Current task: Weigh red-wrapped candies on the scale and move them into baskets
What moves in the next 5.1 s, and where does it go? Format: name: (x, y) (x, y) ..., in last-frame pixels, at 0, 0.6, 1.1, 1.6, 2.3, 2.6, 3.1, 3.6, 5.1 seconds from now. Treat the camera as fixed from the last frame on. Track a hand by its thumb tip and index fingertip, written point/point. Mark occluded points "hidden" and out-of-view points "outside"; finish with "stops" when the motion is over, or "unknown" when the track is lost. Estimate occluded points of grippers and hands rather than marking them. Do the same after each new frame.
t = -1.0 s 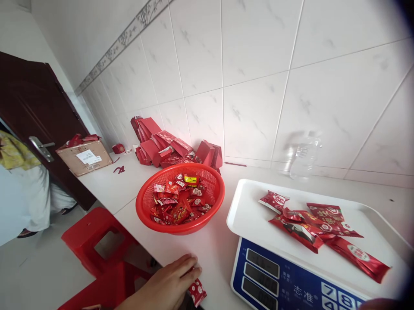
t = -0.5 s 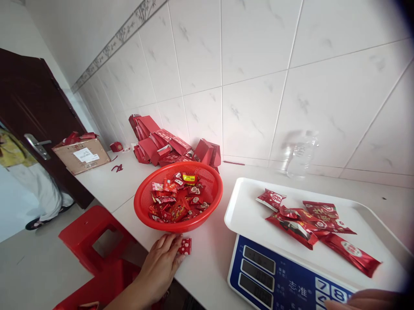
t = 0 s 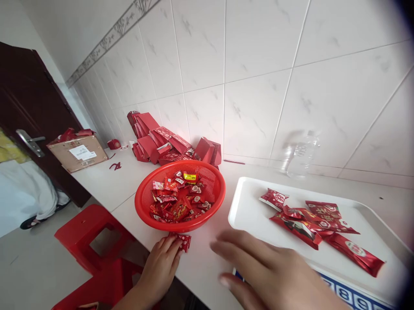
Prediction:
red plastic basket of candies: (180, 196) (175, 190) (175, 196) (189, 189) stops
small red candy with white dots: (184, 243) (184, 225) hidden hidden hidden hidden hidden hidden hidden
long red packet with white logo: (356, 252) (356, 252) (356, 252) (357, 251) (359, 249) (352, 241) (337, 239) (344, 237) (336, 238)
small red packet with white logo: (274, 199) (274, 199) (274, 199) (274, 199) (274, 199) (274, 199) (274, 199) (292, 195) (291, 196)
left hand: (178, 250)/(183, 241) (184, 244)/(185, 227) (171, 255)/(174, 249) (233, 248)/(239, 246) (318, 224)/(317, 209) (299, 211)/(299, 208) (290, 208)/(293, 208) (311, 225)/(312, 199) (273, 201)/(267, 180)
right hand: (215, 256)/(200, 239) (197, 204)/(194, 208) (198, 224)/(195, 225) (320, 240)/(308, 219) (411, 279)/(380, 258) (374, 262)/(351, 244) (346, 249)/(336, 240) (343, 245)/(331, 233) (399, 277)/(367, 252)

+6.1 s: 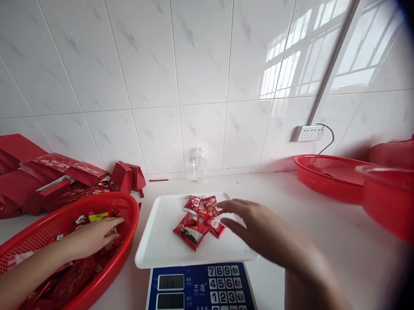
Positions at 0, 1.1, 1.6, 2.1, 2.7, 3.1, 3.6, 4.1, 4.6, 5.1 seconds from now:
long red packet with white logo: (215, 226) (215, 226) (215, 226) (215, 226) (215, 226) (219, 230) (222, 213) hidden hidden hidden
slim red candy with gold lettering: (202, 216) (202, 216) (202, 216) (202, 216) (202, 216) (204, 220) (203, 217) (205, 207) (224, 195) hidden
small red packet with white logo: (193, 204) hidden hidden (224, 198) (256, 176) hidden hidden hidden hidden hidden
flat red patterned packet: (210, 206) (210, 206) (217, 209) (225, 192) (272, 178) hidden hidden hidden hidden hidden
right hand: (222, 219)/(212, 212) (396, 203)/(393, 193) (383, 212)/(366, 202) (236, 201)/(229, 182) (263, 175)/(262, 174) (219, 230)/(210, 215) (226, 210)/(218, 206) (226, 197)/(222, 190) (233, 195)/(227, 197) (236, 186)/(233, 177)

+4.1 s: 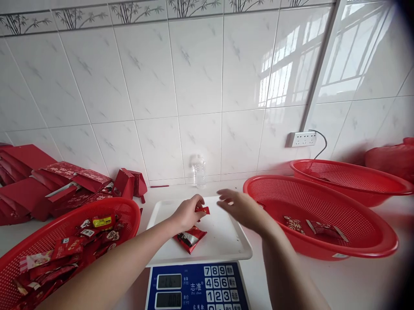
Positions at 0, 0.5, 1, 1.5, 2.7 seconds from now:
red packet with black and white picture: (190, 239) (190, 239) (194, 236) (194, 218) (192, 205)
slim red candy with gold lettering: (203, 210) (220, 198) hidden hidden hidden
left hand: (204, 212)/(204, 207) (205, 205)/(202, 200) (196, 262)/(204, 223) (200, 232)/(200, 220) (194, 185)/(206, 199)
right hand: (221, 200)/(218, 193) (228, 198)/(223, 200) (230, 189)/(228, 181) (207, 224)/(194, 212) (199, 204)/(202, 206)

